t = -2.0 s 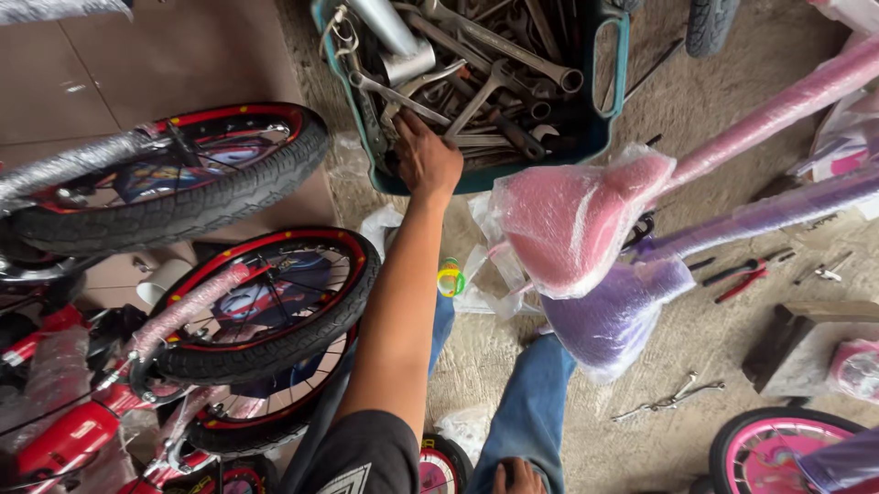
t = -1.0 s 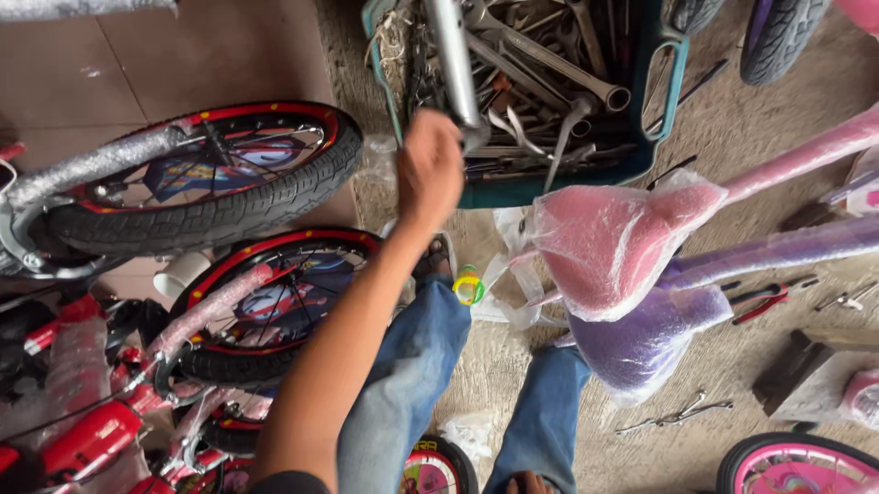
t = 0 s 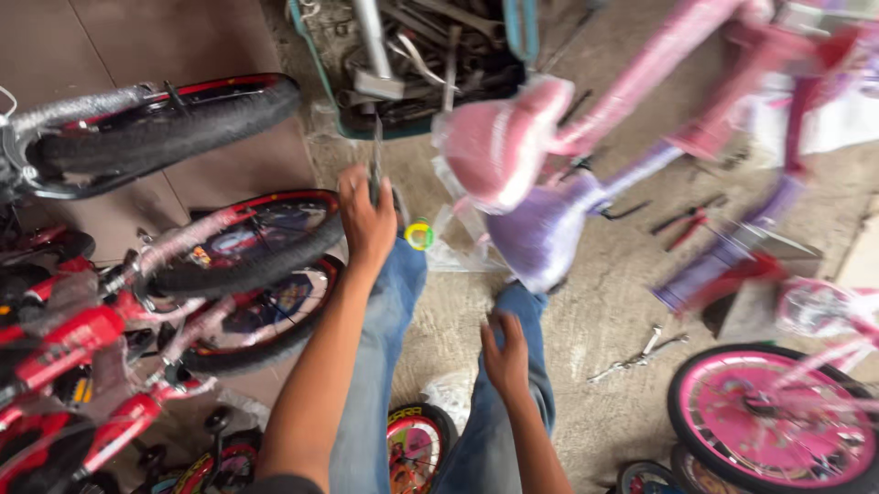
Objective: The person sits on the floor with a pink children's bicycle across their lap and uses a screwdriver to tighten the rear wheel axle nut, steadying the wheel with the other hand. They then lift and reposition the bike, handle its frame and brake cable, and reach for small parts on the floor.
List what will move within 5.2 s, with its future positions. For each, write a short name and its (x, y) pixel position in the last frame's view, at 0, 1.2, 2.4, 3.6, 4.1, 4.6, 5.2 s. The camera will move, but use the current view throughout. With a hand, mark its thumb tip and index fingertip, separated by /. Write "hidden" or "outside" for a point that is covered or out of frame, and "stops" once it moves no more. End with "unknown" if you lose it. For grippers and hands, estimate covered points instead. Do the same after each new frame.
pliers with black and green handles: (376, 165) outside (776, 469) (789, 466) (781, 464) (787, 466) (773, 466)
left hand: (393, 164)/(378, 157) outside (790, 489)/(761, 468) (815, 491)/(784, 461) (801, 488)/(772, 466) (805, 489)/(778, 468) (792, 493)/(774, 477)
right hand: (480, 315)/(489, 305) outside (762, 483)/(763, 465) (783, 468)/(775, 452) (769, 466)/(764, 459) (774, 470)/(770, 467) (753, 468)/(751, 462)

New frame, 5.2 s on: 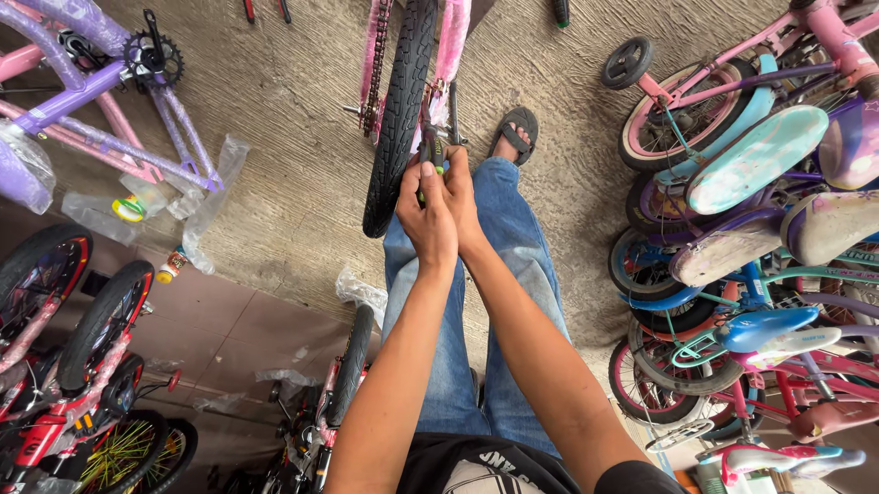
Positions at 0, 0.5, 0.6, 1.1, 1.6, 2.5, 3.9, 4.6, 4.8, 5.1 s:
pliers with black and green handles: (431, 145) (429, 128) (429, 121) (430, 128) (453, 167) (516, 58) (405, 75) (404, 70) stops
left hand: (428, 167)/(435, 159) (428, 142)/(440, 140) (429, 134)/(443, 136) (431, 140)/(439, 140) (463, 202)/(460, 188) (531, 80)/(512, 64) (417, 116)/(378, 117) (409, 100)/(381, 107) (407, 109)/(381, 113) (407, 113)/(388, 97)
right hand: (424, 167)/(436, 159) (426, 152)/(437, 150) (427, 144)/(436, 144) (423, 143)/(435, 138) (457, 197)/(447, 172) (528, 76)/(542, 60) (410, 45)/(403, 34) (409, 46)/(400, 30) (413, 40)/(405, 21) (412, 57)/(403, 34)

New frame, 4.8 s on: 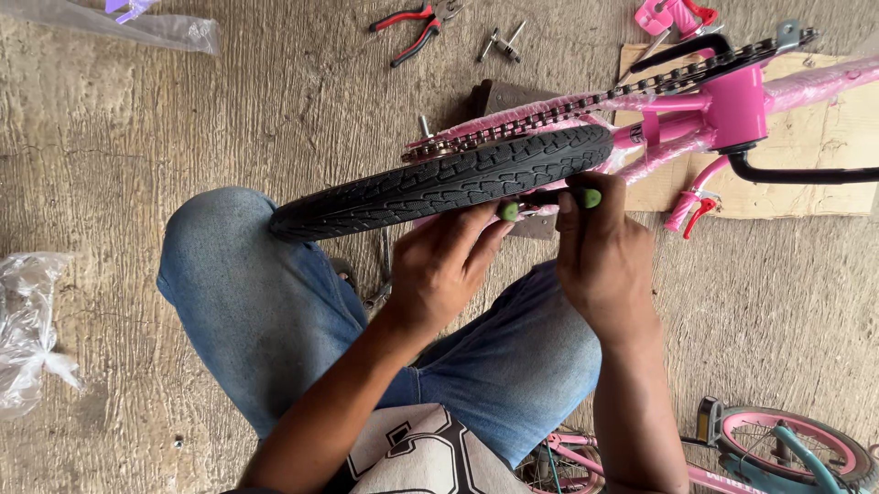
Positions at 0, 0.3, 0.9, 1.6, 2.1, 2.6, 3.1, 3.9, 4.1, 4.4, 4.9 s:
pliers with black and green handles: (545, 202) (546, 203) (561, 203) hidden hidden hidden (550, 224) (559, 213) (563, 215) (563, 212) (544, 210)
left hand: (507, 228)/(498, 200) (496, 231)/(513, 199) (509, 235)/(505, 207) (546, 240)/(551, 220) (508, 230)/(498, 224) (523, 222)/(519, 218) (514, 230)/(506, 228) (510, 225)/(508, 223) (512, 233)/(509, 225) (506, 234)/(502, 222) (522, 232)/(551, 225)
right hand: (568, 197)/(583, 181) (543, 206)/(566, 186) (561, 204)/(586, 194) (571, 230)/(586, 200) (572, 223)/(573, 195) (549, 253)/(582, 188) (472, 251)/(567, 198) (561, 225)/(568, 190) (564, 228)/(573, 189) (561, 222)/(572, 191) (561, 231)/(570, 206)

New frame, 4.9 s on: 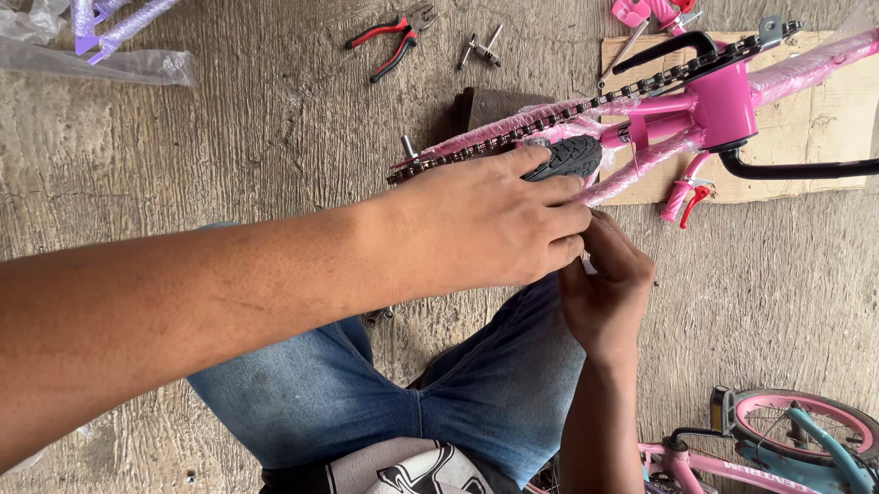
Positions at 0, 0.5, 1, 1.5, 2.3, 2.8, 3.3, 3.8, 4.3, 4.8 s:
pink children's bicycle: (595, 141) (595, 141) (592, 148) (592, 145) (587, 142) (586, 150) (570, 168) (564, 166) (583, 145) (584, 130)
pliers with black and green handles: (538, 223) (520, 222) (503, 220) hidden hidden hidden hidden hidden hidden hidden
green-handled screwdriver: (591, 241) (591, 241) (591, 241) (591, 241) (591, 241) (591, 241) (591, 241) (609, 312) (629, 418) (585, 395)
left hand: (519, 248)/(547, 238) (502, 247)/(571, 225) (481, 192)/(540, 187) (523, 209)/(523, 184) (526, 204)/(526, 176) (517, 210)/(518, 178) (512, 208)/(506, 195) (511, 210)/(520, 183) (517, 204)/(514, 178) (533, 204)/(538, 174)
right hand: (558, 240)/(564, 215) (493, 244)/(536, 220) (507, 240)/(538, 208) (482, 225)/(532, 204) (489, 246)/(536, 217) (549, 365)/(573, 361) (538, 344)/(561, 344) (560, 313)/(567, 308) (555, 401)/(570, 366) (553, 384)/(566, 349)

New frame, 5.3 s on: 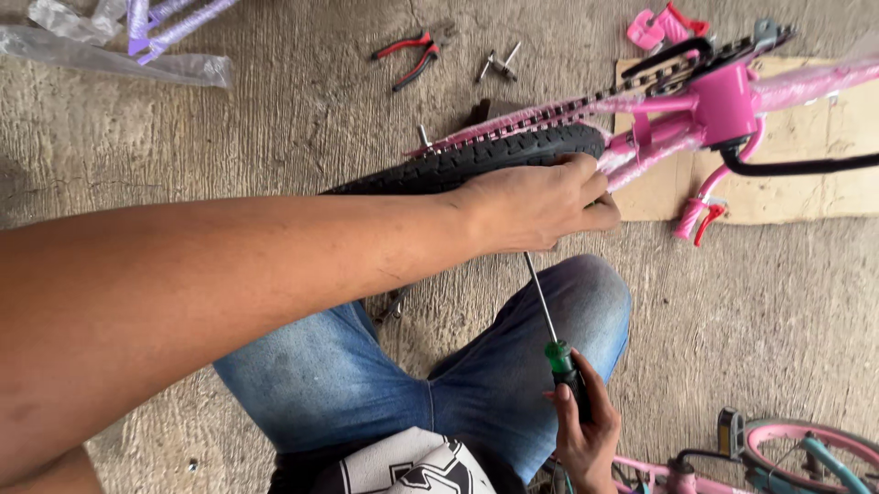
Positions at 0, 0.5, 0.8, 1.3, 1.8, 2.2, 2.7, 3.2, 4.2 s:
pink children's bicycle: (597, 137) (602, 137) (601, 135) (602, 130) (599, 125) (602, 132) (606, 126) (578, 134) (544, 147)
pliers with black and green handles: hidden hidden hidden hidden hidden hidden hidden (622, 216) (589, 217)
green-handled screwdriver: (554, 339) (556, 338) (565, 335) (546, 332) (532, 338) (601, 312) (667, 200) (653, 232) (652, 235)
left hand: (538, 215)/(544, 190) (529, 207)/(551, 169) (509, 210)/(521, 173) (523, 217)/(492, 185) (541, 215)/(516, 199) (543, 215)/(510, 209) (573, 213)/(555, 193) (548, 216)/(517, 210) (516, 220)/(499, 235)
right hand: (563, 384)/(575, 352) (569, 381)/(579, 350) (580, 380)/(588, 349) (587, 379)/(593, 349) (595, 378)/(598, 348) (612, 313)/(627, 299) (604, 217)/(638, 175) (609, 221)/(660, 209) (586, 224)/(646, 217)

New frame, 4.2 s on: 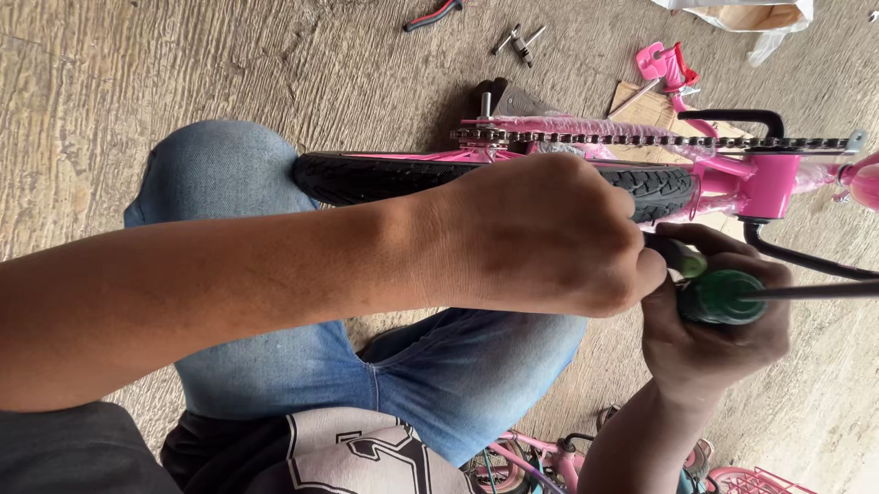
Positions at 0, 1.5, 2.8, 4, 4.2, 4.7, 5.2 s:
pink children's bicycle: (673, 182) (675, 197) (672, 201) (726, 203) (723, 202) (696, 211) (699, 210)
pliers with black and green handles: (673, 254) (666, 264) (648, 255) hidden hidden (636, 266) (647, 265)
green-handled screwdriver: (755, 295) (725, 278) (688, 237) (696, 217) (679, 207) (675, 235) (672, 234)
left hand: (609, 240)/(591, 251) (595, 264)/(552, 264) (563, 249)/(536, 254) (595, 233)/(612, 221) (601, 247)/(616, 235) (586, 267)/(591, 269) (568, 271)/(590, 264)
right hand: (650, 254)/(703, 262) (645, 263)/(689, 259) (642, 255)/(664, 250) (628, 259)/(662, 252) (633, 265)/(663, 251) (636, 274)/(661, 251) (634, 265)/(675, 263)

